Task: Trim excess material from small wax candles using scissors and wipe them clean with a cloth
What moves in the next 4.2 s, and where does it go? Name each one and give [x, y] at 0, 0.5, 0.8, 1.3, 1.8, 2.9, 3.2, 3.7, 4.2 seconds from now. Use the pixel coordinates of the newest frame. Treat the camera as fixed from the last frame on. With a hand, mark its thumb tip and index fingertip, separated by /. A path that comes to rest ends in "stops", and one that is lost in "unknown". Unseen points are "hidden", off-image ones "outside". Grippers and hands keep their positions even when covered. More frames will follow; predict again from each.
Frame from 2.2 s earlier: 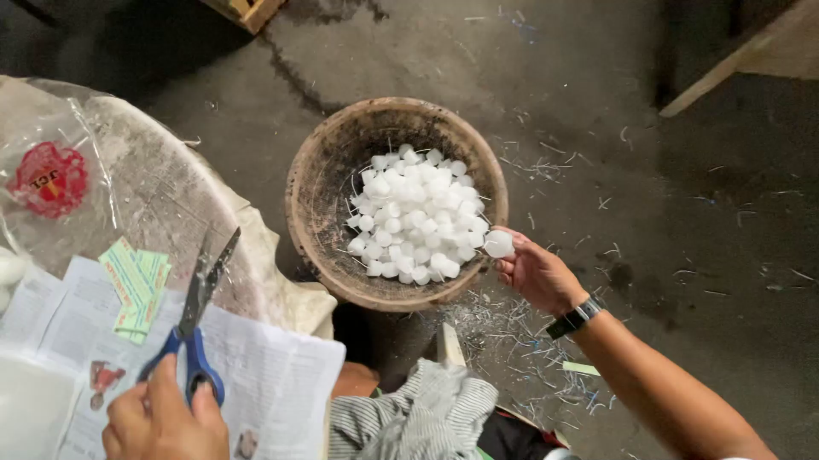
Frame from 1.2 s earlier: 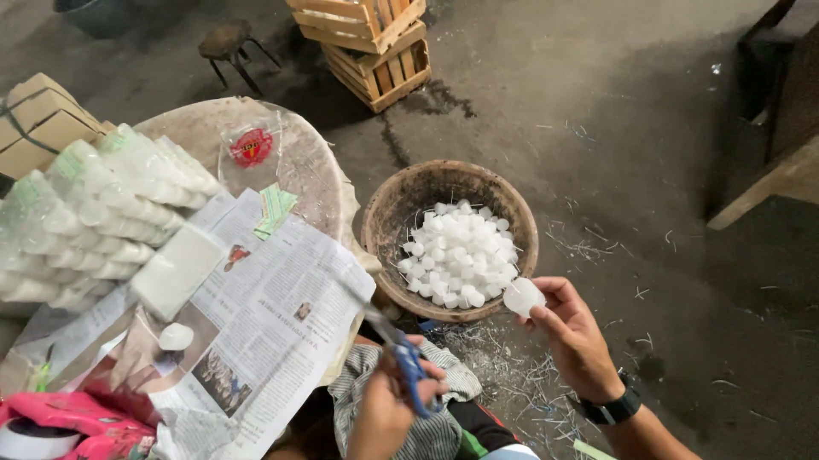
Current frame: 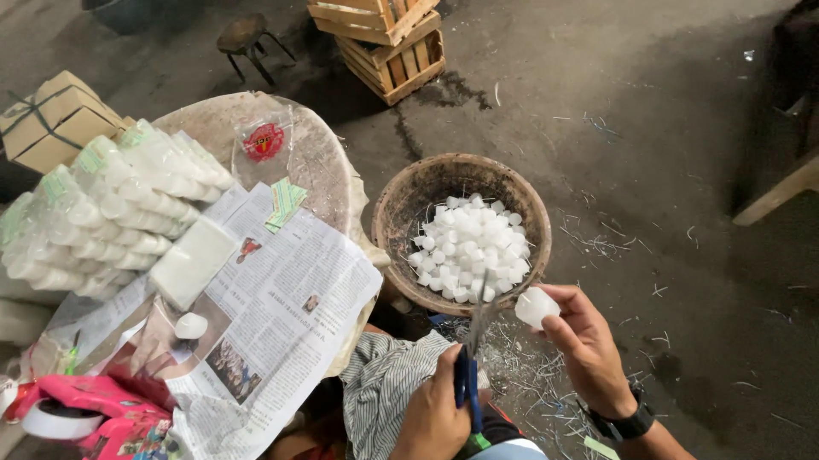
blue-handled scissors: [470, 355] [487, 352] [489, 357] [476, 356] [494, 356] [446, 318] [304, 239] [291, 250] [291, 250]
grey striped cloth: [384, 387] [384, 387] [384, 387] [384, 387] [384, 387] [384, 387] [384, 387] [384, 387] [418, 388]
small white wax candle: [536, 307] [533, 313] [540, 302] [543, 290] [542, 301] [550, 288] [536, 302] [508, 309] hidden
left hand: [489, 391]/[463, 348] [484, 396]/[469, 341] [481, 396]/[472, 356] [494, 397]/[463, 344] [498, 386]/[484, 352] [445, 353]/[435, 318] [287, 250]/[293, 251] [412, 439]/[377, 423] [387, 367]/[396, 356]
right hand: [547, 317]/[536, 292] [534, 329]/[534, 299] [540, 325]/[549, 290] [560, 306]/[551, 277] [541, 325]/[551, 292] [549, 301]/[568, 285] [542, 323]/[554, 291] [522, 320]/[514, 295] [432, 365]/[421, 349]

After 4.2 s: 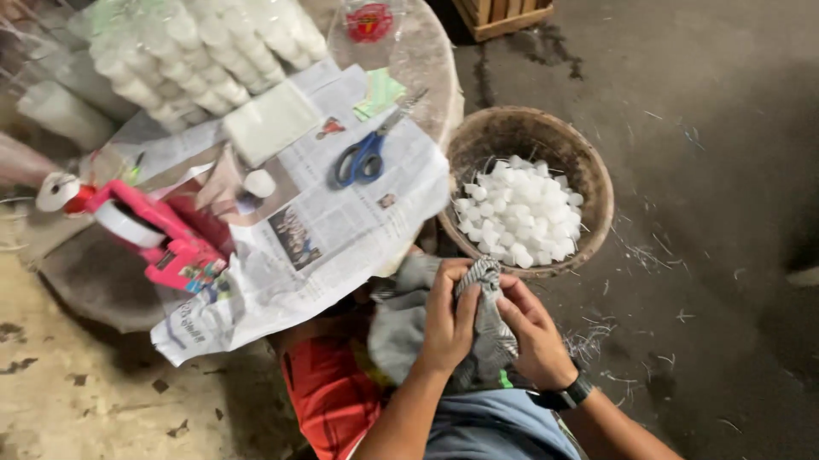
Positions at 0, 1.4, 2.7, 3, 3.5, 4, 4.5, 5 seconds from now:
grey striped cloth: [461, 319] [452, 326] [438, 321] [446, 332] [439, 324] [451, 328] [455, 327] [444, 318]
small white wax candle: hidden [487, 323] hidden [490, 323] [512, 304] [416, 233] [332, 171] [283, 166]
left hand: [471, 284]/[477, 278] [453, 294]/[462, 282] [524, 339]/[517, 294] [459, 270]/[464, 269] [483, 312]/[472, 299] [454, 315]/[474, 278] [474, 336]/[481, 337] [436, 325]/[441, 300]
right hand: [499, 300]/[487, 283] [490, 322]/[486, 318] [521, 301]/[497, 290] [495, 340]/[491, 308] [522, 321]/[522, 296] [503, 325]/[495, 292] [329, 188]/[316, 162] [305, 146]/[283, 91]

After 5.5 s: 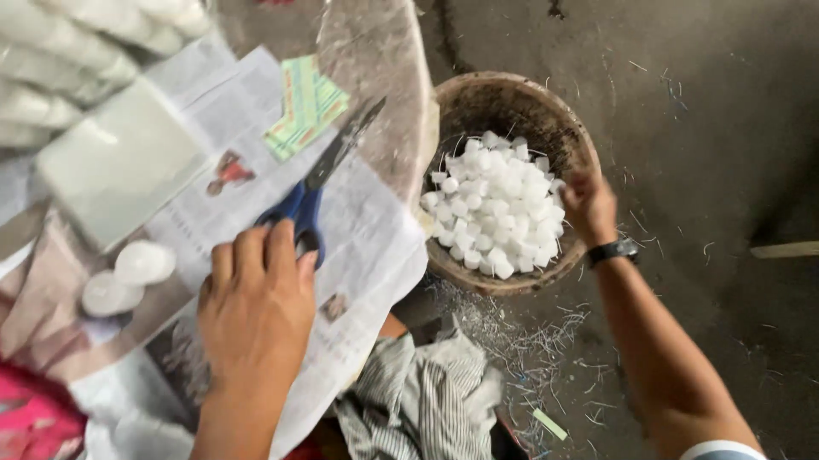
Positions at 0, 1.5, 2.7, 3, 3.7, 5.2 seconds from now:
blue-handled scissors: [311, 189] [361, 385] [510, 366] [519, 368] [538, 391] [574, 421]
small white wax candle: hidden [611, 354] outside outside [690, 448] [724, 438]
left hand: [311, 259]/[287, 227] outside/[427, 432] [483, 450]/[496, 394] [490, 441]/[507, 384] outside/[519, 401] outside/[551, 410]
right hand: [564, 189]/[571, 181] [609, 383]/[613, 325] outside/[648, 452] outside/[655, 435] outside/[669, 419] [698, 449]/outside

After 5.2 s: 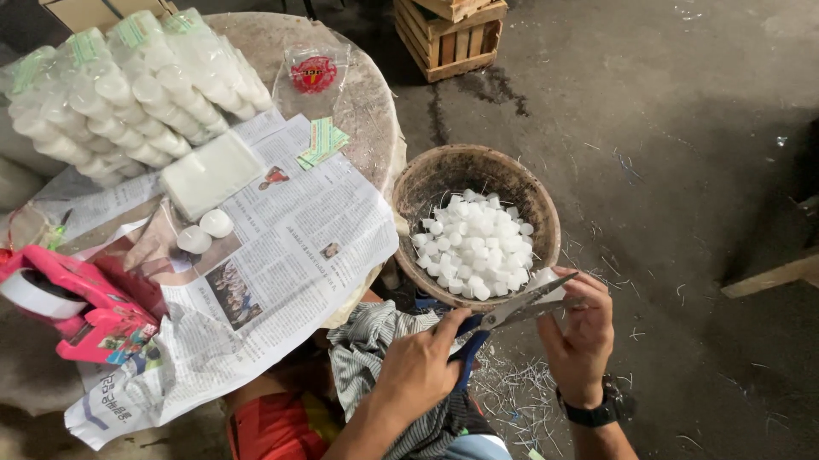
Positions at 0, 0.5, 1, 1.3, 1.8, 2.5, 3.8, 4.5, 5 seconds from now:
blue-handled scissors: [484, 323] [406, 273] [311, 200] stops
grey striped cloth: [397, 377] [397, 377] [397, 377] [411, 359] [443, 326] [425, 329] [390, 309] [433, 332] [418, 351]
small white wax candle: [546, 286] [557, 285] [534, 310] [516, 304] [498, 329] [471, 367] [474, 324] [441, 318] [421, 314]
left hand: [474, 352]/[463, 309] [393, 283]/[397, 256] [363, 254]/[360, 260] [423, 400]/[414, 388] [440, 272]/[423, 259] [422, 262]/[410, 256] [342, 275]/[361, 281] [392, 289]/[417, 296] [371, 327]/[371, 362]
right hand: [543, 307]/[567, 287] [551, 297]/[575, 276] [540, 321]/[544, 298] [528, 313]/[520, 290] [486, 340]/[468, 314] [483, 357]/[464, 334] [488, 328]/[467, 305] [428, 364]/[429, 317] [411, 337]/[392, 309]

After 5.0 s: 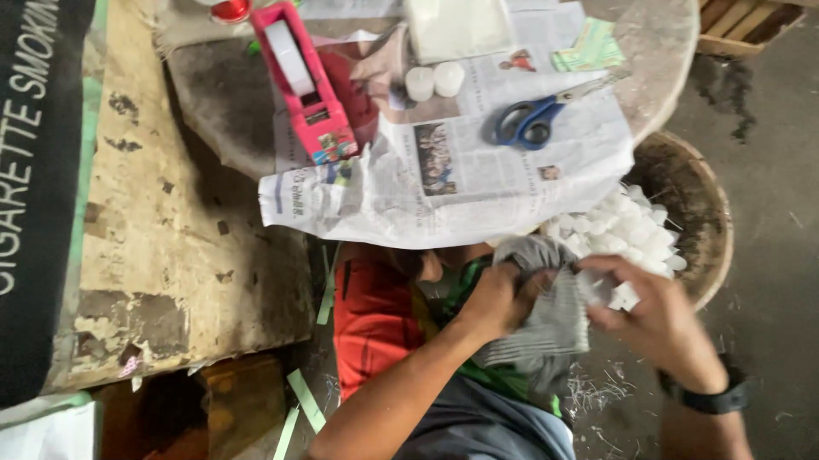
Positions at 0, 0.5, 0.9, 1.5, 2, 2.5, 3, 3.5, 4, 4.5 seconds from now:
blue-handled scissors: [548, 109] [548, 109] [548, 109] [568, 100] [483, 252] [649, 299] [761, 325] [716, 334] [711, 336] [686, 281]
grey striped cloth: [537, 313] [511, 318] [504, 306] stops
small white wax candle: [595, 289] [418, 103] [424, 109] stops
small white wax candle: hidden hidden hidden hidden [656, 262] [787, 284] [790, 338] outside outside outside
left hand: [554, 273]/[519, 302] [520, 317]/[483, 317] [490, 231]/[479, 215] [541, 131]/[552, 94] [491, 301]/[496, 292] [628, 346]/[626, 292] [724, 375]/[736, 306] [686, 380]/[674, 305] [667, 366]/[675, 318] [641, 310]/[639, 270]
right hand: [586, 307]/[582, 269] [420, 121]/[416, 80] [648, 131]/[660, 117] [614, 250]/[632, 258] [664, 261]/[661, 265] [800, 303]/[800, 279] [786, 354]/[811, 334] outside outside outside

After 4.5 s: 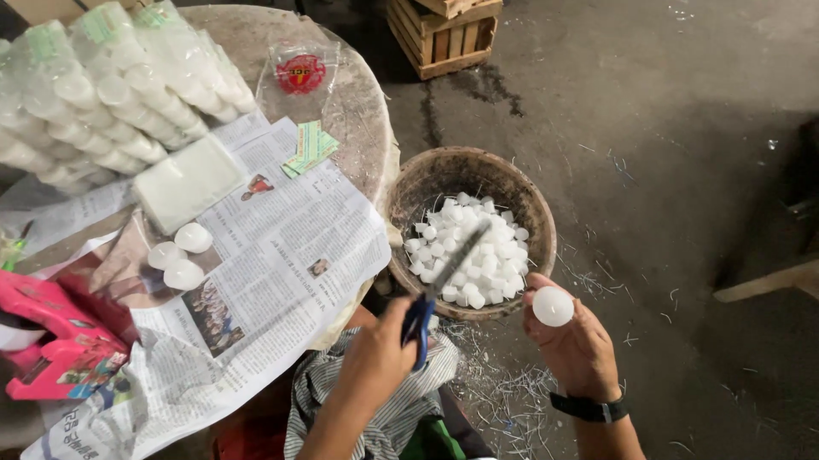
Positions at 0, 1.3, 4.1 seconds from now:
blue-handled scissors: [429, 300] [305, 201] [305, 201]
grey striped cloth: [371, 396] [341, 405] [290, 459]
small white wax candle: [553, 305] [458, 317] hidden
left hand: [425, 336]/[411, 303] [347, 374]/[352, 352] [339, 311]/[342, 297]
right hand: [577, 304]/[535, 278] [472, 325]/[459, 298] [414, 360]/[408, 321]

